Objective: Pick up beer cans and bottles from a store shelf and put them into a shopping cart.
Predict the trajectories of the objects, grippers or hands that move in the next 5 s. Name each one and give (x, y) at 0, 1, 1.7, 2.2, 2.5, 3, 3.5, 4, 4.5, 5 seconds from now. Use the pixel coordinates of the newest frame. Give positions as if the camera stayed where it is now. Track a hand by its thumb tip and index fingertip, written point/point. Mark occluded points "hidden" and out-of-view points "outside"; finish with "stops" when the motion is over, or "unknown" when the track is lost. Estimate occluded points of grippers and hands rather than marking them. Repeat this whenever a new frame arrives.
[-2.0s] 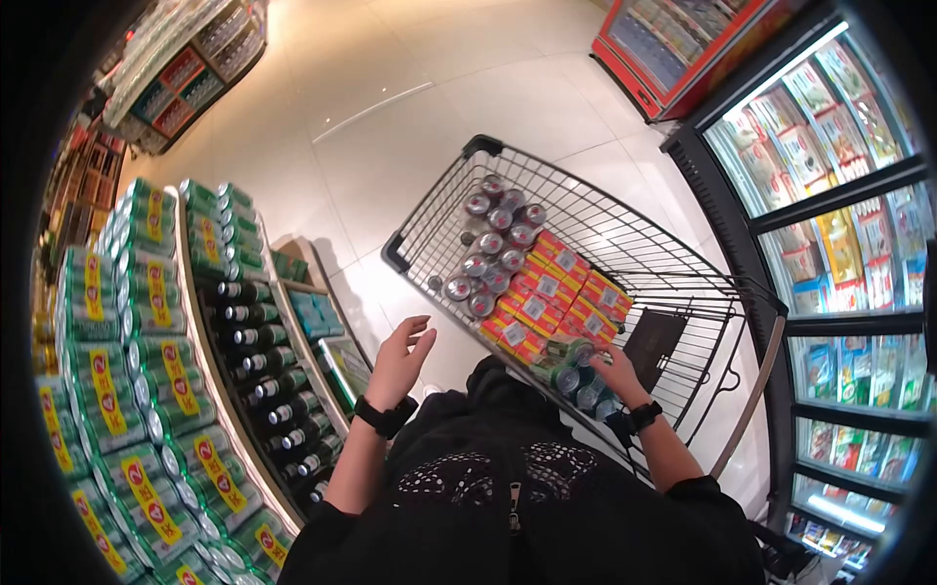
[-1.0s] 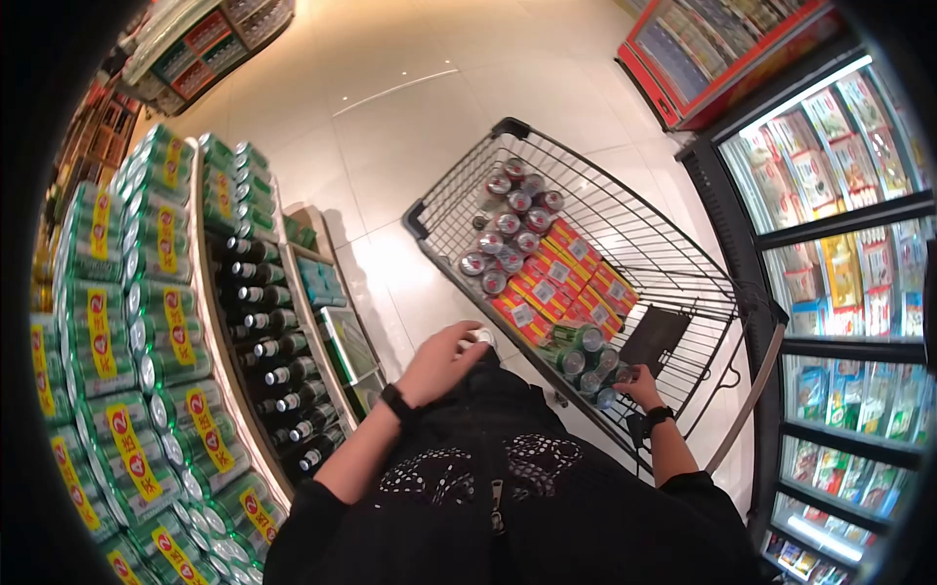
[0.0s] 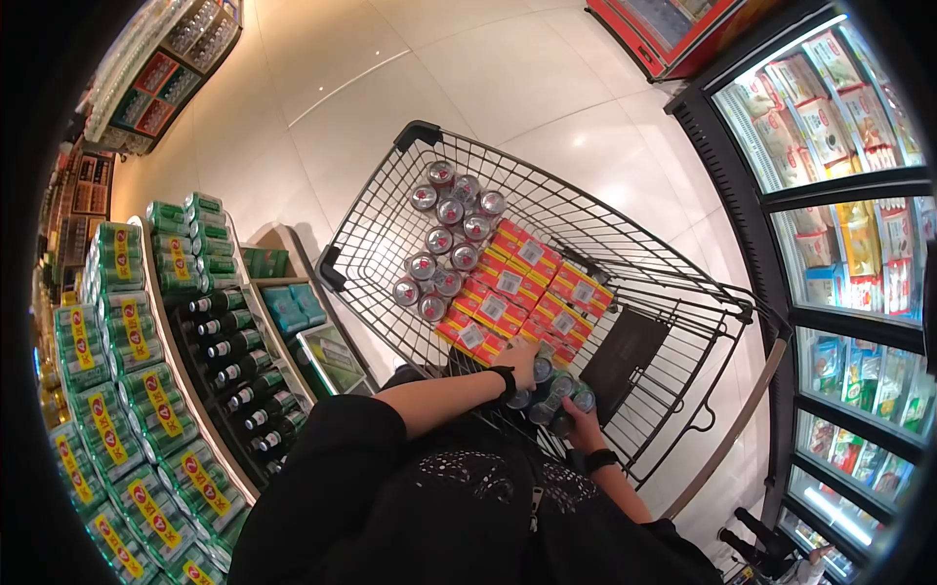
six-pack of green beer cans: (550, 395) (532, 381) (364, 247) (356, 234) (363, 231) (372, 229) (397, 245) (432, 243) (449, 173) (454, 175)
left hand: (532, 390)/(538, 345) (517, 351)/(503, 336) (332, 293)/(324, 292) (327, 279)/(319, 278) (327, 280)/(319, 281) (330, 274)/(324, 276) (339, 260)/(329, 260) (377, 226)/(366, 225) (417, 145)/(404, 138) (420, 154)/(412, 141)
right hand: (565, 399)/(569, 386) (575, 402)/(574, 384) (408, 194)/(405, 184) (377, 179)/(379, 176) (380, 178)/(381, 174) (382, 174)/(386, 172) (459, 205)/(461, 202) (499, 228)/(503, 227) (507, 182)/(512, 185) (504, 185)/(512, 187)

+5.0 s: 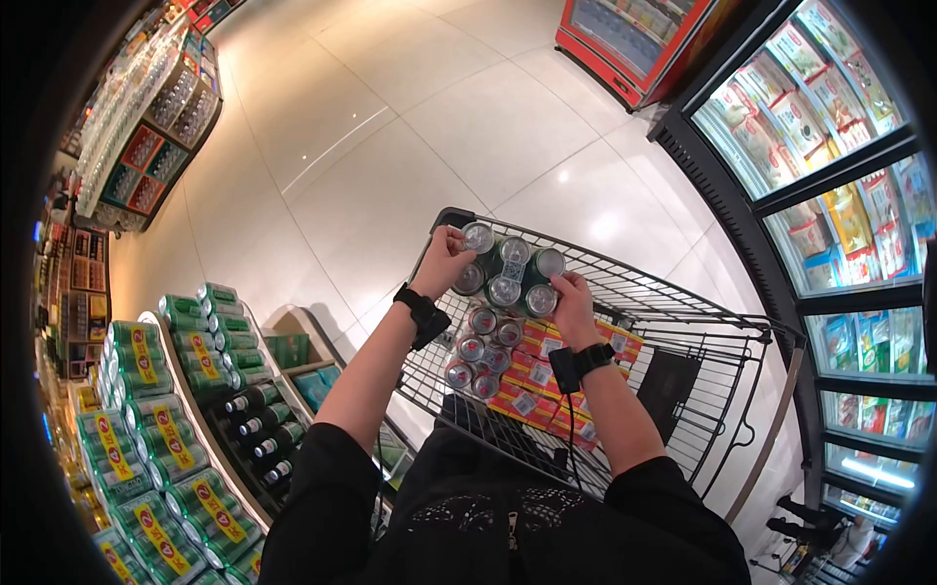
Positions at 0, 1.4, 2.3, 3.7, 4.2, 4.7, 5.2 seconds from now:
six-pack of green beer cans: (508, 271) (480, 441) outside outside stops
green Tsingtao beer bottle: hidden hidden hidden hidden (331, 560) (331, 560) (350, 558)
left hand: (474, 254)/(461, 239) (444, 513)/(396, 488) outside outside outside outside outside
right hand: (556, 274)/(561, 274) (551, 474)/(568, 395) outside outside outside (353, 571)/(342, 569) (357, 563)/(344, 558)

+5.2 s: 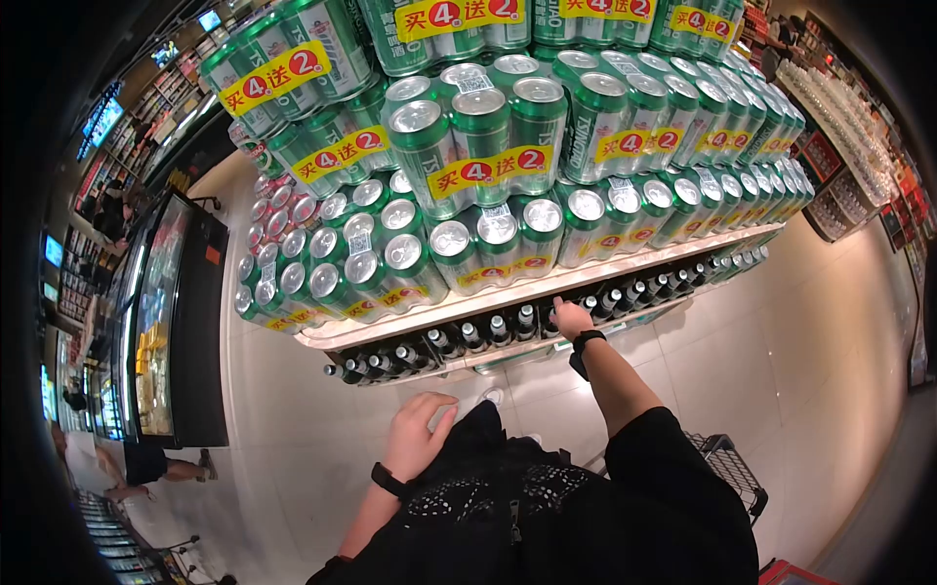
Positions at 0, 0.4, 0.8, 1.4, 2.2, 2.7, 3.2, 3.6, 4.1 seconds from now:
green Tsingtao beer bottle: (556, 313) (562, 311) (583, 356) (678, 443) (659, 480) (660, 456) (654, 476) (656, 491) (672, 514)
left hand: (454, 412)/(453, 405) (457, 381)/(456, 375) (534, 401)/(533, 344) (611, 532)/(651, 453) (540, 534)/(641, 508) (591, 528)/(641, 466) (543, 533)/(643, 500) (583, 534)/(640, 466) (617, 448)/(628, 440)
right hand: (550, 318)/(558, 306) (559, 319)/(567, 309) (608, 337)/(625, 327) (774, 322)/(761, 348) (818, 388)/(779, 355) (783, 341)/(755, 344) (748, 466)/(707, 385) (683, 554)/(677, 484) (658, 560)/(707, 546)

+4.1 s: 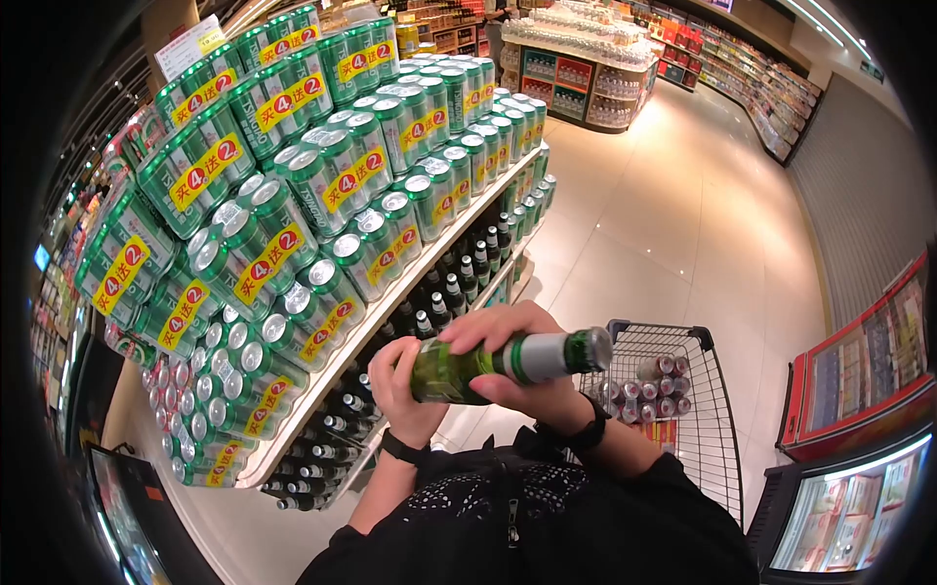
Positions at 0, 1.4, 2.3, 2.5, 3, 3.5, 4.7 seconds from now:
green Tsingtao beer bottle: (498, 366) (501, 390) (419, 343) (413, 345) stops
left hand: (446, 368)/(414, 343) (472, 444)/(468, 384) (332, 430)/(329, 421) (335, 438)/(332, 430) (351, 439)/(346, 430) stops
right hand: (469, 385)/(494, 344) (489, 387)/(486, 372) (407, 337)/(413, 331) (403, 343)/(410, 336) (396, 349)/(400, 339) (400, 351)/(398, 343) (413, 325)/(409, 317)

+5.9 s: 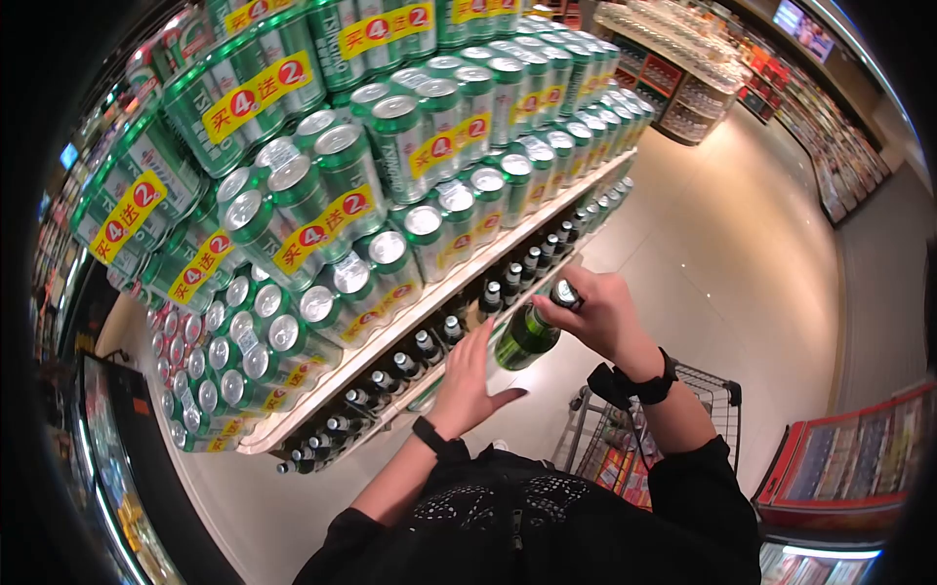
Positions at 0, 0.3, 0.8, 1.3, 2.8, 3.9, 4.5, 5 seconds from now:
green Tsingtao beer bottle: (530, 331) (601, 369) (625, 388) (617, 404) (626, 392) (587, 422) (595, 397) (586, 400)
left hand: (520, 390)/(489, 318) (591, 412)/(562, 332) (641, 445)/(612, 362) (552, 420)/(601, 379) (622, 456)/(578, 377) (503, 437)/(633, 415) (501, 439)/(597, 397) (503, 454)/(609, 410)
right hand: (537, 301)/(566, 296) (637, 348)/(668, 343) (678, 264)/(646, 259) (688, 274)/(652, 269) (681, 375)/(652, 329) (639, 347)/(605, 298) (640, 294)/(629, 275) (634, 297)/(654, 292)

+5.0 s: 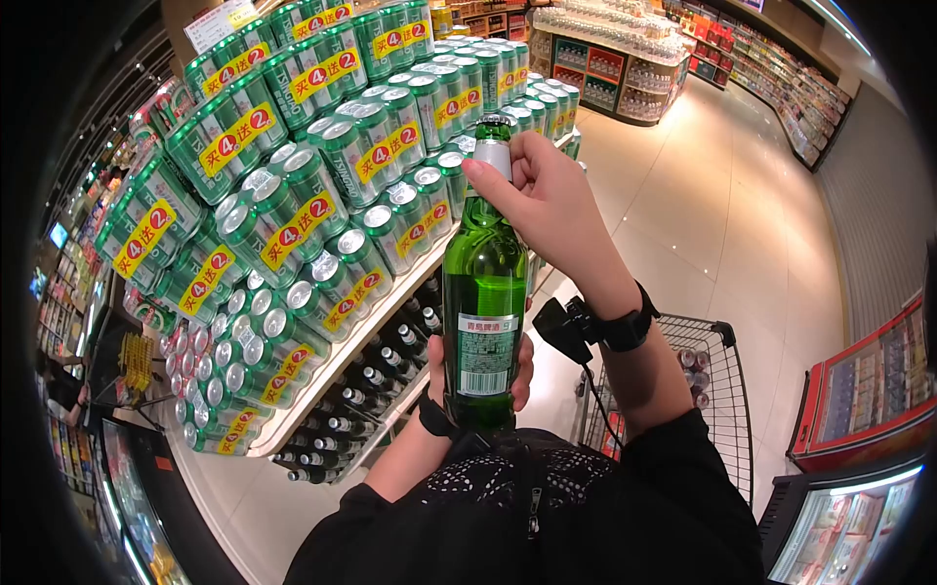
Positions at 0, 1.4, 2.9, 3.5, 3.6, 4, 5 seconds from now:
green Tsingtao beer bottle: (485, 285) (494, 271) (442, 293) (445, 300) (445, 300) (446, 301) hidden
left hand: (418, 336)/(522, 303) (505, 334)/(450, 280) (393, 348)/(398, 337) (393, 349)/(397, 338) (394, 350)/(398, 339) (399, 351)/(404, 340) (497, 355)/(507, 344)
right hand: (468, 174)/(503, 177) (489, 226)/(501, 222) (446, 300)/(439, 285) (448, 307)/(442, 294) (448, 306)/(442, 293) (450, 307)/(444, 294) (663, 472)/(701, 452)

